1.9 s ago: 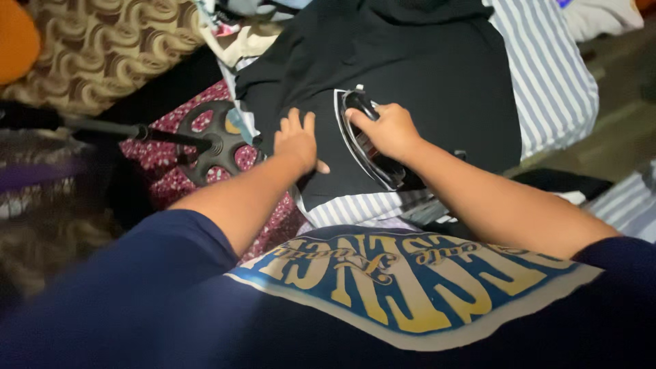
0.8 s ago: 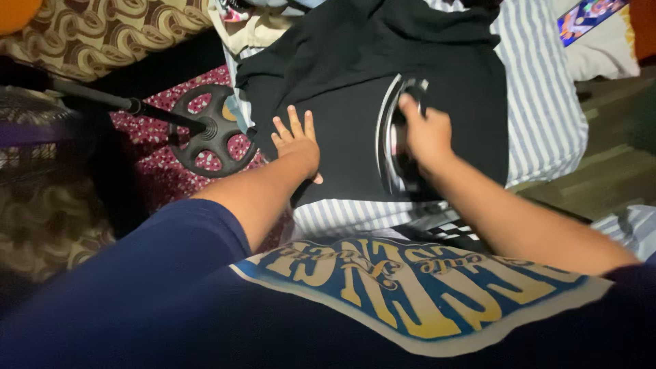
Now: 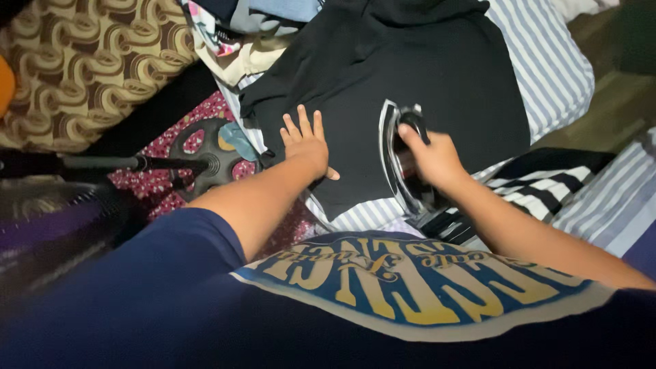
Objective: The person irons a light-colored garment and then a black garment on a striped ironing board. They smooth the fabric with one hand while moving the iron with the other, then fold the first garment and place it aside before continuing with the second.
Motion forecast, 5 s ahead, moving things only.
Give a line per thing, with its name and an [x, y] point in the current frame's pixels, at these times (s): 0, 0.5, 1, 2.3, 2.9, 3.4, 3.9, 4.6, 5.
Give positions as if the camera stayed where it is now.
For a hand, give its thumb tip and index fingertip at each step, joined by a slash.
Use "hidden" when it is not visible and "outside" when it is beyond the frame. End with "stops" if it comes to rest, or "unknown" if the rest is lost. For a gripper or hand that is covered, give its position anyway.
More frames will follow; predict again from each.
black and chrome clothes iron: [410, 159] [408, 99] [399, 147] [408, 163] [417, 108] [415, 81] [417, 82] [416, 94] [416, 93]
left hand: [338, 179]/[313, 109] [333, 181]/[315, 111] [326, 178]/[319, 108] [325, 175]/[319, 103] [302, 8]/outside outside outside outside [244, 39]/[251, 30]
right hand: [403, 126]/[400, 145] [418, 49]/[413, 76] [398, 109]/[398, 135] [415, 124]/[410, 147] [401, 51]/[428, 25] [405, 48]/[418, 28] [405, 49]/[418, 30] stops

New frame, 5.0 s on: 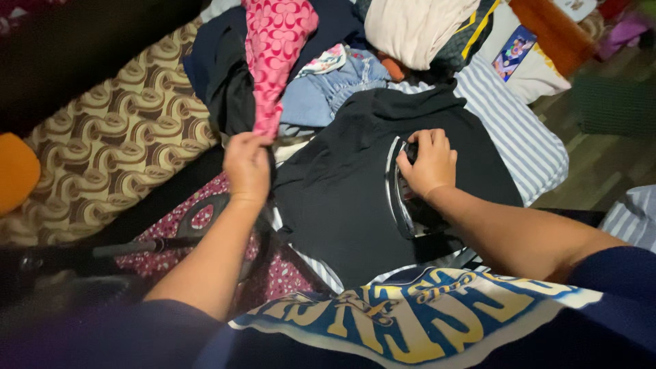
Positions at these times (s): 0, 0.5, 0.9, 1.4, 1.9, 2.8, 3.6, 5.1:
black and chrome clothes iron: [414, 190] [409, 193] [409, 192] [411, 191] [387, 221] [377, 221] [459, 178] [371, 192]
large black garment: [374, 179] [374, 179] [374, 179] [374, 179] [374, 179] [374, 179] [374, 179] [386, 161]
pink patterned cloth: [275, 49] [269, 121] stops
crumpled small black garment: [234, 92] [218, 110] [301, 48] [275, 84] stops
left hand: [262, 149]/[268, 143] [219, 90]/[211, 114] [307, 64]/[290, 36] [346, 180]/[356, 155] [316, 229]/[307, 170] [319, 237]/[303, 174] [319, 237]/[299, 177] [283, 212]/[273, 216]
right hand: [402, 156]/[413, 142] [396, 159]/[407, 144] [395, 159]/[407, 145] [402, 147]/[418, 140] [385, 187]/[391, 210] [370, 188]/[380, 209] [462, 134]/[462, 163] [360, 155]/[374, 176]

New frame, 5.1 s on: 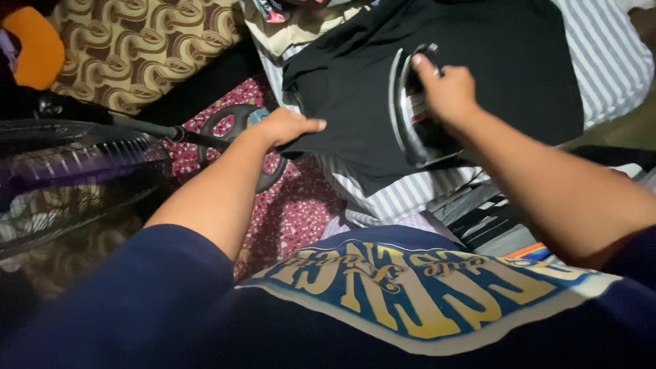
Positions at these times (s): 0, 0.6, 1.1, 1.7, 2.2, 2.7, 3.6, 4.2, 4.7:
black and chrome clothes iron: [420, 108] [406, 161] [389, 122] [409, 136] [363, 94] [380, 175] [428, 168] [544, 88] [466, 150]
large black garment: [451, 62] [417, 71] [444, 58] [445, 62] [436, 56] [464, 56] stops
left hand: [320, 126]/[307, 132] [320, 104]/[307, 91] [327, 47]/[326, 74] [305, 47]/[293, 48] [297, 76]/[294, 74] [343, 77]/[335, 89] [366, 149]/[355, 73] [364, 155]/[351, 77] [377, 147]/[355, 76]
right hand: [415, 59]/[426, 89] [394, 144]/[405, 160] [377, 91]/[389, 114] [400, 108]/[403, 129] [353, 53]/[368, 82] [367, 164]/[390, 172] [421, 145]/[424, 162] [575, 26]/[576, 47] [490, 106]/[478, 137]

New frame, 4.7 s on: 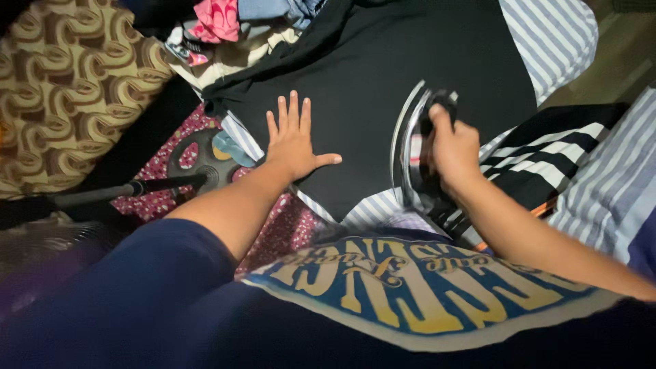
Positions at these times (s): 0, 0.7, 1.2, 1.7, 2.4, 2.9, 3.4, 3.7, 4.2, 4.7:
black and chrome clothes iron: [424, 152] [415, 93] [416, 111] [431, 49] [410, 134] [455, 110] [356, 132] [459, 74] [398, 153] [415, 52]
left hand: [339, 164]/[301, 98] [328, 178]/[303, 100] [320, 180]/[302, 101] [322, 180]/[305, 101] [324, 182]/[305, 101] [313, 164]/[292, 92] [299, 164]/[280, 90] [304, 161]/[273, 94] [312, 165]/[273, 94] [314, 167]/[276, 95]
right hand: [438, 104]/[433, 136] [425, 34]/[424, 75] [431, 56]/[429, 86] outside/[456, 6] [412, 100]/[424, 125] [466, 67]/[462, 102] [346, 111]/[372, 117] [475, 8]/[475, 39] [404, 109]/[405, 135] outside/[440, 10]

